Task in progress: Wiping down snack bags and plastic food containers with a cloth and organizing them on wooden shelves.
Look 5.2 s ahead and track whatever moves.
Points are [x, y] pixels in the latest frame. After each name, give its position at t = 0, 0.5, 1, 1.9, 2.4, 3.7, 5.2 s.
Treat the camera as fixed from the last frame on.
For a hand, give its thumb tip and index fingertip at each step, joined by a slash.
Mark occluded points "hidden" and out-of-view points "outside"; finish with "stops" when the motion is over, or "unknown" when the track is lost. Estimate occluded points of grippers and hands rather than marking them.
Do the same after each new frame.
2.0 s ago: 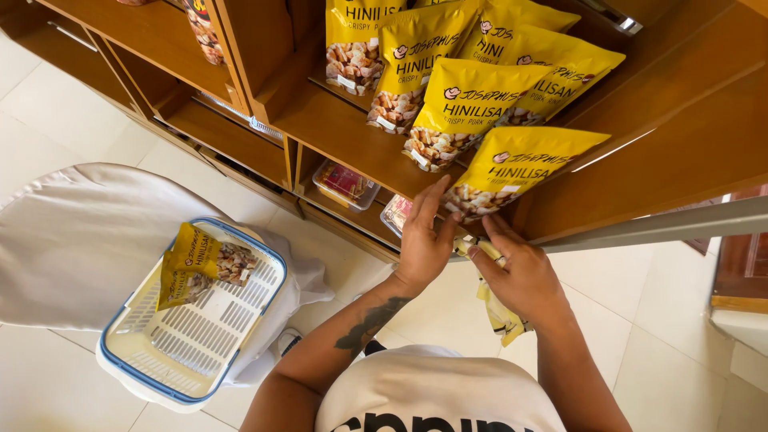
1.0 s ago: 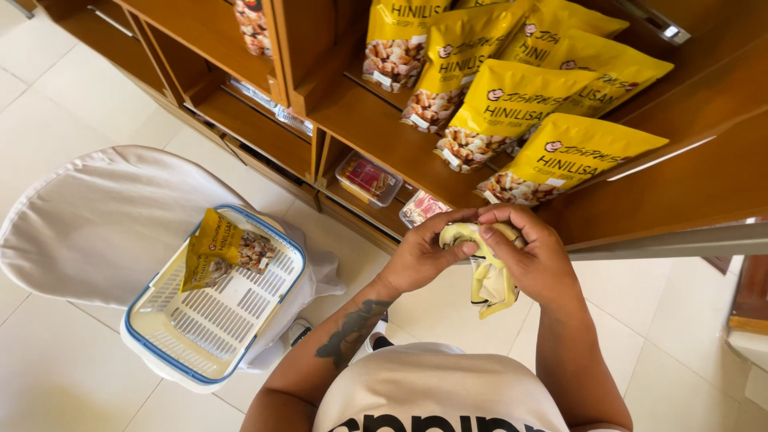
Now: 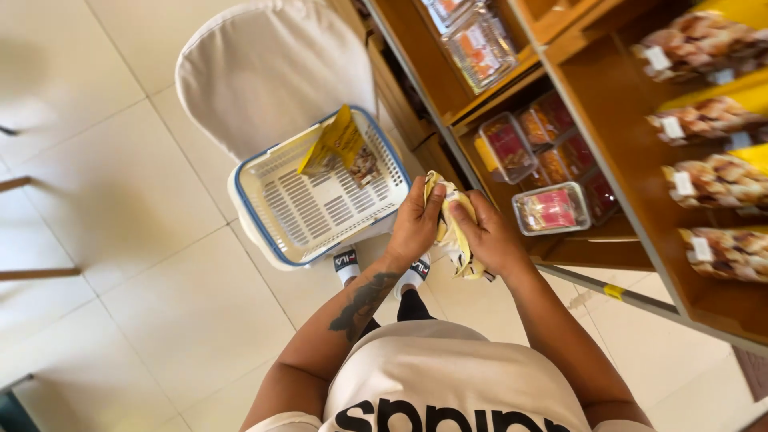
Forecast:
yellow patterned cloth: [454, 228] [368, 183] [356, 157] [376, 151] [363, 82] [403, 126] [579, 110]
yellow pork rind bag: [353, 146] [353, 146] [353, 146] [334, 142] [352, 158] [363, 118] [400, 171]
left hand: [442, 188]/[443, 189] [345, 161]/[340, 155] [334, 138]/[323, 141] [318, 144]/[321, 149] [320, 154]/[322, 131] [367, 174]/[350, 143] [373, 228]/[402, 178]
right hand: [452, 208]/[454, 212] [371, 176]/[370, 154] [360, 134]/[358, 130] [381, 134]/[384, 125] [366, 127]/[360, 87] [396, 191]/[403, 146] [599, 128]/[655, 65]

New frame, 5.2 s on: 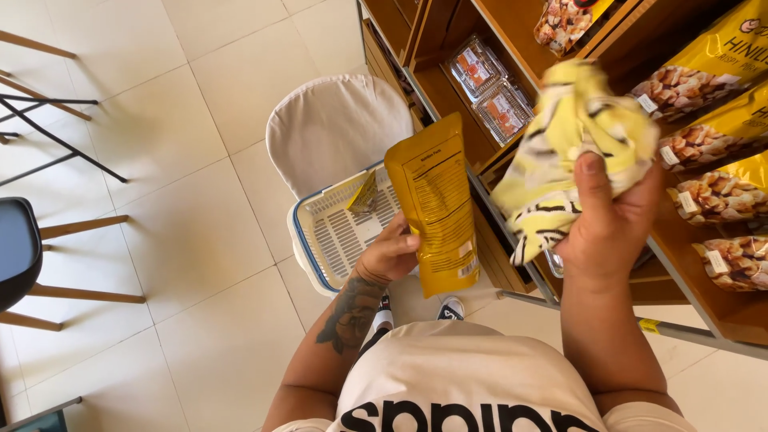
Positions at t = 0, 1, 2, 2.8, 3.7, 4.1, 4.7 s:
yellow patterned cloth: [570, 150] [532, 186] [493, 218] [554, 164] [537, 259] [601, 255] [610, 233]
yellow pork rind bag: [437, 206] [438, 205] [444, 186] [447, 190] [488, 171] [621, 166] [683, 122]
left hand: [413, 248]/[438, 211] [387, 229]/[440, 203] [468, 230]/[398, 152] [435, 219]/[432, 193] [487, 215]/[473, 180] [597, 191]/[578, 147] [660, 139]/[635, 83]
right hand: [585, 162]/[619, 119] [540, 190]/[546, 159] [489, 209]/[491, 182] [536, 179]/[565, 152] [527, 236]/[527, 191] [604, 208]/[630, 182] [615, 195]/[665, 161]

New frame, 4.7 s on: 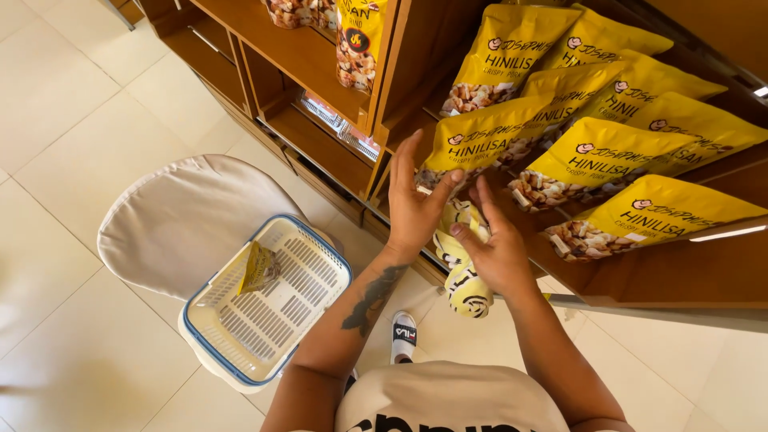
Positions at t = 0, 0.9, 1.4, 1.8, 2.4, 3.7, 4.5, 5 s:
yellow patterned cloth: [463, 262] [464, 238] [505, 273] [586, 306] [551, 309] [495, 294] [324, 308] [294, 294]
yellow pork rind bag: [474, 144] [472, 102] stops
left hand: [459, 169]/[417, 129] [443, 176]/[428, 142] [476, 190]/[460, 155] [550, 217]/[548, 182] [549, 205]/[541, 163] [494, 242]/[488, 214] [285, 285]/[289, 281] [264, 285]/[248, 277]
right hand: [451, 228]/[479, 179] [452, 200]/[473, 154] [494, 248]/[505, 216] [591, 279]/[621, 259] [559, 272]/[610, 242] [494, 262]/[518, 223] [318, 297]/[318, 279] [292, 290]/[292, 273]

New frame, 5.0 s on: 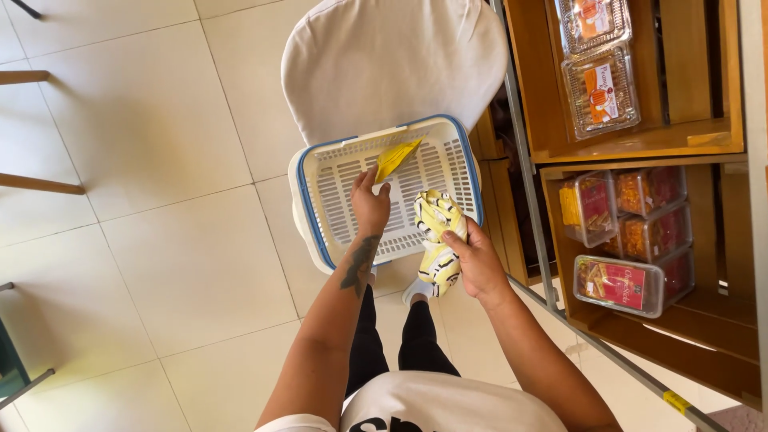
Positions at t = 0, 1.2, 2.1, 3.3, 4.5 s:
yellow patterned cloth: [439, 238] [622, 275] outside outside [696, 422]
yellow pork rind bag: [396, 160] [518, 299] [596, 316] [658, 267] [553, 257]
left hand: [388, 186]/[377, 166] [491, 289]/[511, 277] [571, 421]/[592, 360] [561, 384]/[588, 303] [550, 355]/[546, 317]
right hand: [444, 234]/[449, 213] [610, 296]/[637, 266] outside outside [713, 426]/[716, 406]

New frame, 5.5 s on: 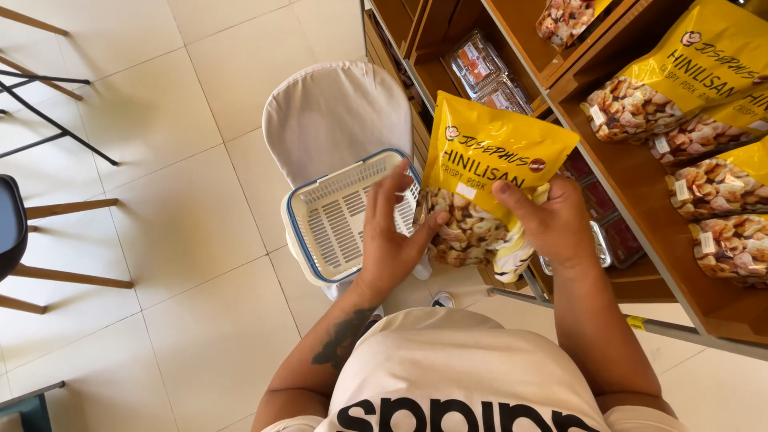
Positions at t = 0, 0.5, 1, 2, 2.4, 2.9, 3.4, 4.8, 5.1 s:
yellow patterned cloth: [516, 246] [474, 200] [447, 168] [547, 278] [634, 283] [642, 276] [653, 275] [609, 212] [587, 232]
yellow pork rind bag: [486, 180] [426, 196] [427, 218] [535, 177] [621, 194] [692, 186] [700, 174] [703, 157] [703, 157]
left hand: [446, 213]/[401, 157] [370, 207]/[434, 194] [387, 213]/[437, 205] [499, 220]/[491, 161] [580, 230]/[569, 178] [658, 204]/[639, 154] [643, 200]/[640, 156] [589, 216]/[591, 175] [568, 213]/[563, 182]
right hand: [497, 194]/[498, 184] [463, 207]/[468, 160] [442, 208]/[427, 174] [535, 232]/[543, 236] [642, 230]/[636, 227] [646, 244]/[663, 219] [664, 248]/[678, 228] [634, 233]/[632, 203] [608, 237]/[610, 204]

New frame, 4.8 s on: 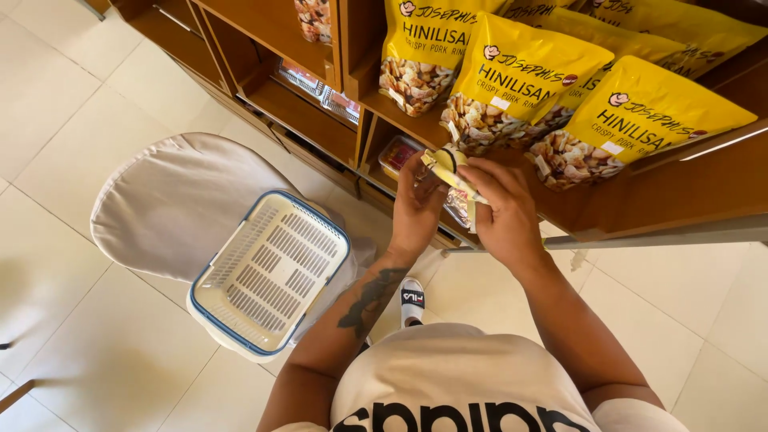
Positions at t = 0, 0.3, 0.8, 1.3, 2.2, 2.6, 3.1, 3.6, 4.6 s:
yellow patterned cloth: [454, 180] [450, 205] [374, 202] [382, 222] [570, 203] outside [706, 209] [650, 222] [637, 225]
left hand: [446, 188]/[425, 151] [429, 194]/[412, 166] [368, 192]/[379, 178] [374, 217]/[387, 204] [550, 214]/[555, 202] outside [669, 210]/[713, 185] [616, 225]/[651, 205] [606, 225]/[642, 210]
right hand: [480, 191]/[457, 168] [466, 203]/[445, 176] [365, 241]/[369, 202] [387, 249]/[386, 220] [572, 240]/[601, 220] outside [657, 232]/[673, 214] [617, 246]/[624, 228] [608, 249]/[610, 231]

